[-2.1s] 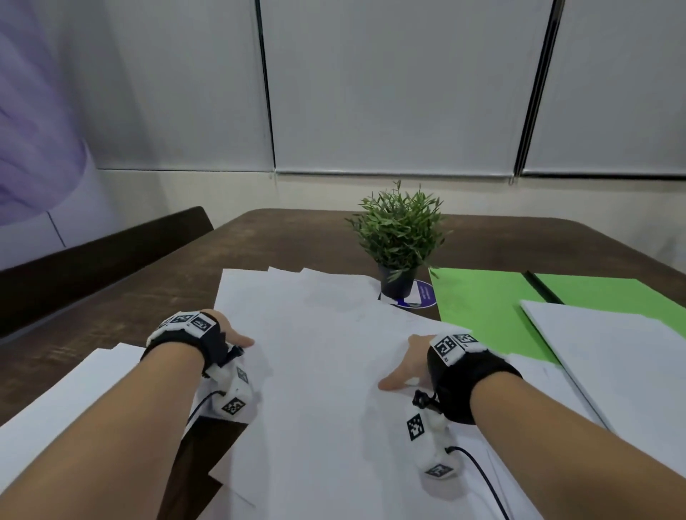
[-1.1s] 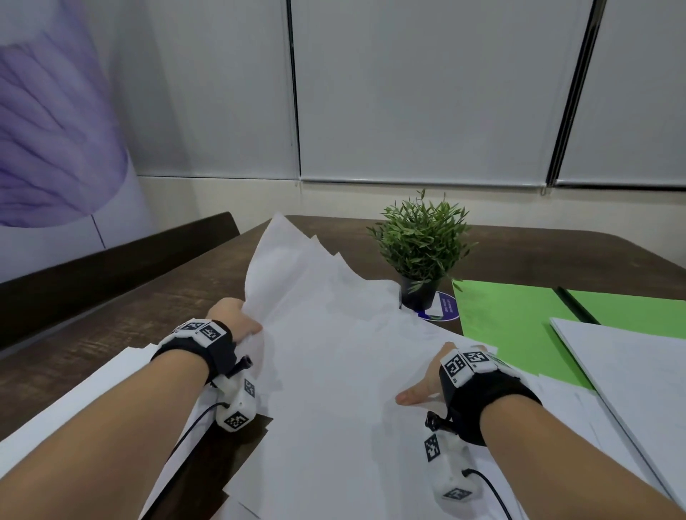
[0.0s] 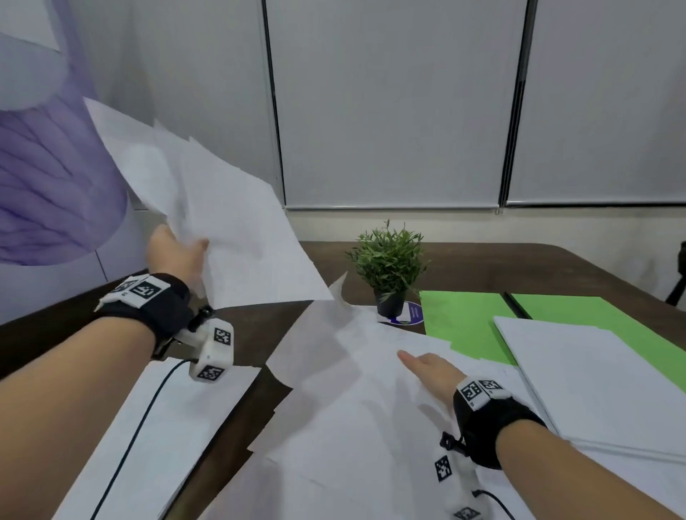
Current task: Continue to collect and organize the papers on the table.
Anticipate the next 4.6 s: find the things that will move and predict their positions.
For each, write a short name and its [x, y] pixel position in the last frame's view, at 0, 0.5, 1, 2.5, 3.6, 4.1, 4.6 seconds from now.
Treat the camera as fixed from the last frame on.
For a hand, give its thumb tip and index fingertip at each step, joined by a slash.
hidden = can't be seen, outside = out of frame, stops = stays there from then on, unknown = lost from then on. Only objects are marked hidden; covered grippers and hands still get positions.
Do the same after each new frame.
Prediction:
sheaf of white paper: [220, 220] [364, 392] [371, 404] [268, 280] [432, 338] [439, 449] [448, 448]
left hand: [204, 238]/[183, 236] [315, 418]/[299, 415] [335, 393]/[304, 399] [202, 312]/[194, 303] [375, 348]/[361, 348] [387, 497]/[353, 481] [365, 432]/[338, 463]
right hand: [399, 350]/[415, 365] [429, 375]/[445, 412] [417, 431]/[445, 433] [390, 354]/[409, 375] [521, 357]/[538, 332] [513, 465]/[539, 459] [536, 468]/[536, 450]

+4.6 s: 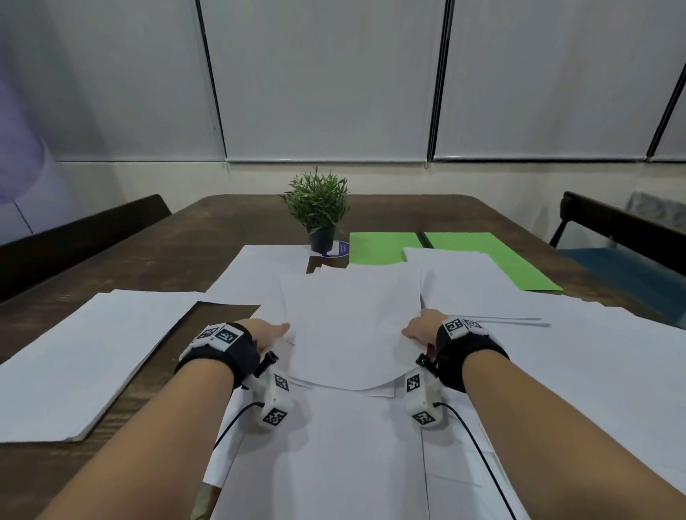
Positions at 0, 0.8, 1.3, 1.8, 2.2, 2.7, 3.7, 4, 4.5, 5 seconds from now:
sheaf of white paper: [348, 327] [355, 320] [352, 320] [350, 329] [355, 328] [352, 307] [334, 215] [337, 223] [335, 235] [329, 239]
left hand: [287, 321]/[268, 347] [284, 404]/[272, 360] [205, 306]/[188, 308] [214, 217]/[207, 232] [303, 319]/[279, 322] [307, 316]/[279, 324] [280, 221]/[263, 197] [285, 242]/[268, 223] [289, 201]/[273, 186] [286, 237]/[273, 233]
right hand: [404, 331]/[410, 325] [399, 337]/[417, 339] [400, 329]/[417, 331] [390, 319]/[406, 330] [389, 305]/[392, 323] [385, 341]/[384, 327] [379, 256]/[384, 231] [385, 253]/[387, 227] [374, 217]/[385, 196] [360, 260]/[380, 244]

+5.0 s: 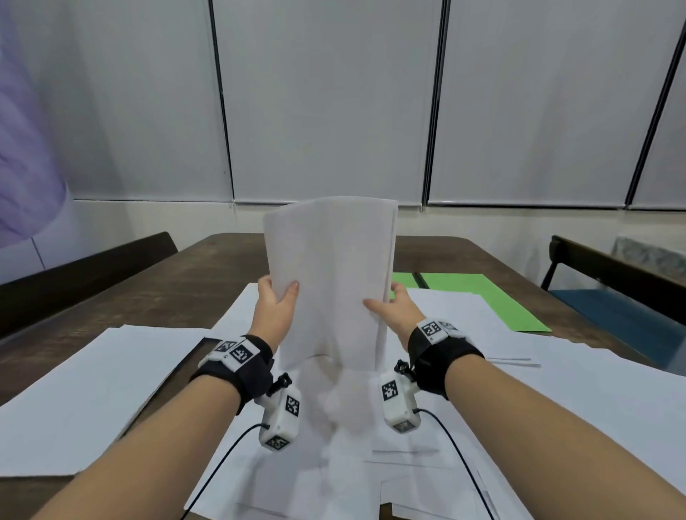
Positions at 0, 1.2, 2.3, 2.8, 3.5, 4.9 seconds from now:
sheaf of white paper: [332, 281] [333, 348] [337, 350] [335, 373] [348, 373] [346, 375]
left hand: [294, 279]/[282, 275] [266, 320]/[241, 316] [210, 292]/[206, 289] [291, 383]/[274, 381] [310, 377]/[281, 396] [189, 276]/[175, 272]
right hand: [360, 301]/[379, 286] [378, 342]/[378, 343] [377, 343]/[383, 343] [400, 332]/[401, 351] [392, 382]/[399, 375] [398, 366]/[404, 369]

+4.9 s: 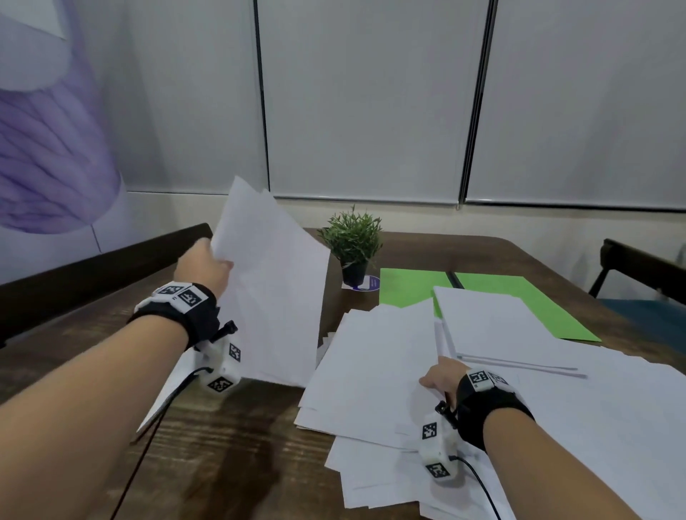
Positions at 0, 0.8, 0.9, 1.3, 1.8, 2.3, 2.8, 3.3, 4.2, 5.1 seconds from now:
sheaf of white paper: [375, 370] [374, 372] [375, 368] [368, 326] [355, 223] [362, 241] [358, 265] [363, 279] [350, 282] [313, 312]
left hand: [228, 262]/[215, 258] [341, 354]/[323, 360] [340, 352]/[324, 358] [319, 295]/[304, 317] [315, 234]/[288, 219] [319, 230]/[298, 209] [313, 268]/[295, 253] [319, 304]/[309, 300] [315, 235]/[274, 213] [276, 327]/[266, 317]
right hand: [429, 364]/[435, 368] [405, 369]/[411, 371] [410, 385]/[413, 372] [416, 342]/[410, 315] [392, 273]/[406, 250] [388, 267]/[399, 248] [380, 295]/[391, 282] [380, 332]/[380, 322] [386, 280]/[404, 268] [346, 324]/[351, 312]

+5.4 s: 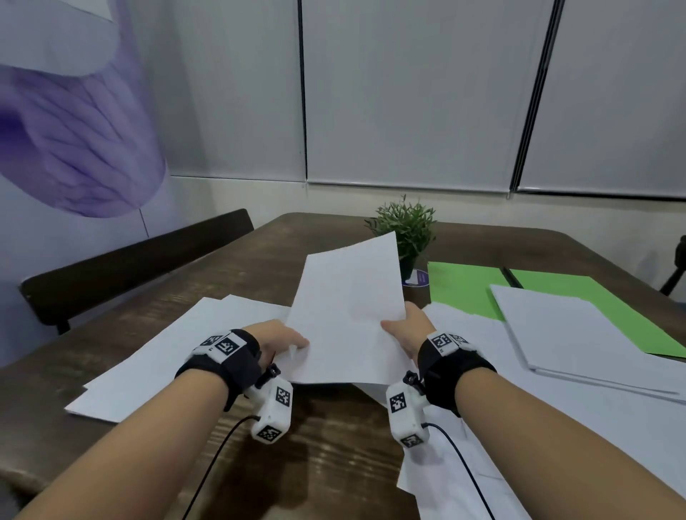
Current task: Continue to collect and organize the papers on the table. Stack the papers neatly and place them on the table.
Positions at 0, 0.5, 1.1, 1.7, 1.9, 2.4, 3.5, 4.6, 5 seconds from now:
sheaf of white paper: [346, 316] [327, 296] [327, 291] stops
thick stack of white paper: [573, 335] [573, 335] [573, 335] [573, 335] [573, 335] [551, 336] [452, 242] [406, 271] [354, 305]
left hand: [311, 345]/[298, 350] [298, 305]/[289, 303] [324, 280]/[314, 286] [494, 325]/[478, 328] [534, 332]/[511, 339] [536, 341]/[494, 333] [443, 260]/[427, 246] [365, 316]/[361, 310] [295, 331]/[287, 347]
right hand: [381, 323]/[389, 313] [361, 306]/[360, 300] [371, 300]/[378, 300] [550, 310]/[585, 312] [609, 345]/[630, 354] [615, 359]/[636, 370] [521, 313]/[523, 292] [449, 317]/[450, 303] [400, 323]/[398, 316]

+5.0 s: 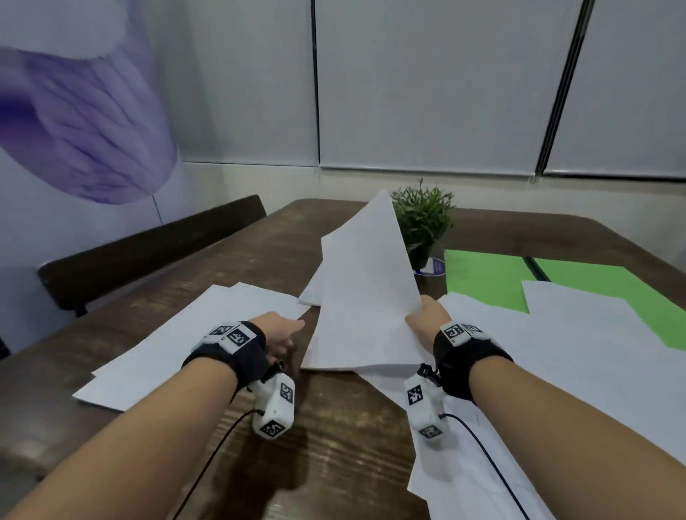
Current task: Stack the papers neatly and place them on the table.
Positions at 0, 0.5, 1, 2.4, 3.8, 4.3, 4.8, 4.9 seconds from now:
thick stack of white paper: [364, 295] [340, 319] [321, 321] [315, 334] stops
bunch of loose white sheets: [514, 332] [514, 332] [514, 332] [526, 398] [513, 390] [513, 377] [568, 324] [575, 305]
left hand: [303, 322]/[294, 338] [282, 310]/[276, 331] [290, 291]/[283, 312] [444, 366]/[420, 358] [450, 376]/[420, 374] [453, 375]/[425, 365] [497, 338]/[477, 334] [489, 326]/[483, 323]
right hand: [414, 315]/[411, 308] [382, 335]/[388, 327] [347, 337]/[349, 338] [557, 403]/[571, 405] [562, 415]/[585, 402] [538, 420]/[567, 414] [564, 356]/[591, 378] [571, 330]/[602, 341]

